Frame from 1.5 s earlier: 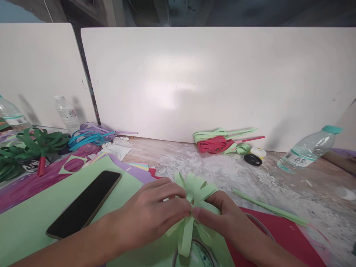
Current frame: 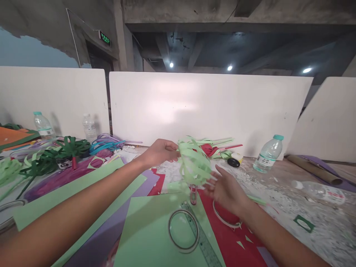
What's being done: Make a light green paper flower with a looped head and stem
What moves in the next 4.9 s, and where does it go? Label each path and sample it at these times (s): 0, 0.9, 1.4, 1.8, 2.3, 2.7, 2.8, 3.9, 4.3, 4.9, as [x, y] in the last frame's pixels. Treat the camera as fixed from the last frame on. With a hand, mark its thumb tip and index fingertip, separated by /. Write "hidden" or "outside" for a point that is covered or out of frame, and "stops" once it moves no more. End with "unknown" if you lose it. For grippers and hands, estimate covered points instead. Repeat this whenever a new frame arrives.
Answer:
light green looped paper flower head: [194, 162] [188, 165] [179, 175] [195, 179] [189, 164] [190, 168] [189, 168] [192, 170] [192, 169] [188, 166]
left hand: [182, 156]/[182, 155] [189, 187]/[189, 184] [181, 182]/[181, 182] [185, 184]/[182, 185] [180, 144]/[182, 149] [182, 138]/[180, 146] [181, 139]/[179, 147] [181, 159]/[182, 162] [178, 158]/[177, 166] [174, 150]/[173, 150]
right hand: [214, 165]/[208, 174] [200, 151]/[194, 142] [201, 143]/[196, 148] [209, 146]/[201, 153] [206, 165]/[188, 172] [209, 165]/[191, 167] [210, 165]/[191, 167] [217, 157]/[201, 163] [218, 157]/[197, 158] [221, 159]/[198, 161]

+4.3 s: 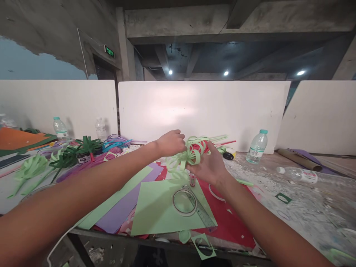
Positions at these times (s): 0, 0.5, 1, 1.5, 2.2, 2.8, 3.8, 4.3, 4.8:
light green looped paper flower head: [189, 154] [187, 153] [169, 158] [174, 152] [169, 159] [169, 159] [169, 159] [169, 159] [146, 165]
light green paper sheet: [169, 207] [169, 207] [169, 207] [169, 207] [169, 207] [165, 212] [168, 158] [179, 209] [187, 223]
clear plastic ruler: [199, 207] [199, 207] [199, 207] [199, 207] [199, 207] [199, 207] [213, 186] [220, 176] [187, 203]
left hand: [178, 146]/[178, 152] [175, 141]/[174, 142] [162, 150]/[162, 146] [162, 147]/[163, 144] [162, 179]/[165, 174] [167, 185]/[163, 185] [153, 146]/[151, 147] [166, 194]/[164, 178] [168, 173]/[167, 166]
right hand: [208, 142]/[192, 143] [211, 145]/[194, 149] [208, 140]/[201, 143] [200, 145]/[198, 145] unknown

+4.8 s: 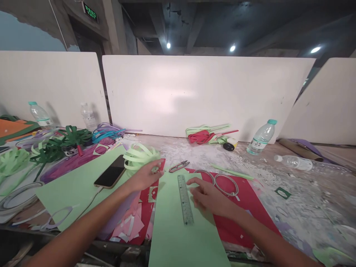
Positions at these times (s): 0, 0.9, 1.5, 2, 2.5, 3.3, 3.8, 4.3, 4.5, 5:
light green looped paper flower head: [141, 159] [142, 178] stops
light green paper sheet: [185, 225] [206, 214] [205, 212] [205, 211] [197, 211] [193, 211] [191, 214] stops
left hand: [165, 171]/[164, 161] [194, 211]/[195, 188] [189, 213]/[193, 187] [184, 227]/[190, 186] [181, 207]/[187, 180] [192, 225]/[194, 187] [189, 219]/[192, 185] [189, 225]/[191, 187] [189, 227]/[191, 188] unknown
right hand: [192, 188]/[188, 186] [212, 177]/[207, 176] [198, 176]/[199, 172] [199, 176]/[198, 172] [199, 176]/[199, 174] [202, 179]/[206, 182] [204, 176]/[210, 179] stops

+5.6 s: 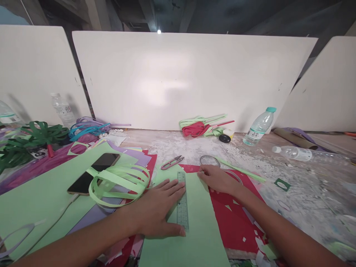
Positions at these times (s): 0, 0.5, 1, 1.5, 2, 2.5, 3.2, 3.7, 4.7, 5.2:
light green paper sheet: [185, 222] [185, 222] [185, 222] [185, 222] [184, 222] [184, 231] [182, 240] [190, 231] [186, 205] [185, 205]
clear plastic ruler: [182, 202] [183, 202] [182, 202] [181, 201] [181, 203] [181, 207] [181, 204] [181, 192] [181, 183] [183, 194]
left hand: [186, 239]/[189, 189] [185, 239]/[191, 194] [183, 240]/[190, 196] [184, 237]/[188, 193] [184, 239]/[189, 194] [185, 236]/[186, 197] [184, 236]/[185, 197] [184, 214]/[183, 179] [188, 200]/[184, 174] [193, 225]/[188, 189]
right hand: [200, 174]/[208, 178] [199, 174]/[208, 177] [199, 173]/[205, 178] [195, 174]/[200, 179] [189, 176]/[196, 183] [192, 200]/[204, 208] [197, 223]/[201, 234] [196, 187]/[199, 196] [195, 171]/[194, 174] [195, 171]/[193, 174]

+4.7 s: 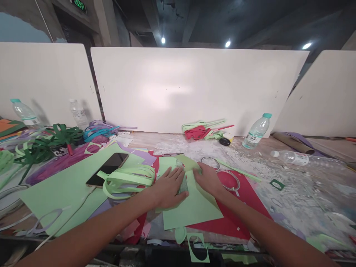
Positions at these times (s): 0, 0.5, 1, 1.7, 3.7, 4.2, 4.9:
light green paper sheet: [188, 199] [187, 198] [187, 199] [185, 199] [174, 207] [185, 185] [208, 194]
wide light green paper strip: hidden hidden hidden hidden [204, 159] [217, 157] [204, 155]
clear plastic ruler: [183, 179] [185, 188] [185, 187] [188, 201] [190, 207] [199, 197] [220, 203]
left hand: [189, 193]/[186, 172] [194, 213]/[190, 185] [192, 210]/[186, 175] [192, 227]/[187, 177] [189, 170]/[188, 164] [202, 218]/[199, 187] [183, 176]/[185, 166]
right hand: [196, 169]/[195, 173] [196, 169]/[194, 172] [196, 169]/[196, 173] [196, 169]/[195, 173] [208, 148]/[204, 152] [215, 146]/[213, 149] [193, 156]/[194, 162]

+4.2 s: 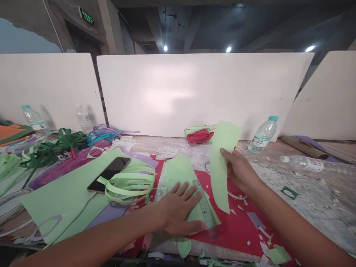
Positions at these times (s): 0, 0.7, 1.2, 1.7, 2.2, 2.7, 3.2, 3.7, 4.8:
light green paper sheet: [188, 191] [213, 203] stops
wide light green paper strip: [222, 162] [208, 159] [189, 173] [192, 186] [188, 182] [189, 191] [190, 189] [189, 197] [188, 196]
clear plastic ruler: [204, 205] [220, 206] stops
left hand: [207, 229]/[204, 194] [186, 182]/[188, 171] [169, 176]/[171, 176] [163, 181]/[169, 180] [163, 175]/[163, 181] [169, 180]/[173, 180] [176, 180]/[177, 185] [182, 186]/[184, 189] [174, 184]/[175, 183]
right hand: [219, 150]/[218, 154] [197, 160]/[198, 167] [201, 166]/[200, 172] [208, 184]/[205, 182] [205, 175]/[205, 178] [205, 184]/[207, 189] [200, 181]/[199, 182] [191, 187]/[190, 191] [208, 186]/[210, 194]

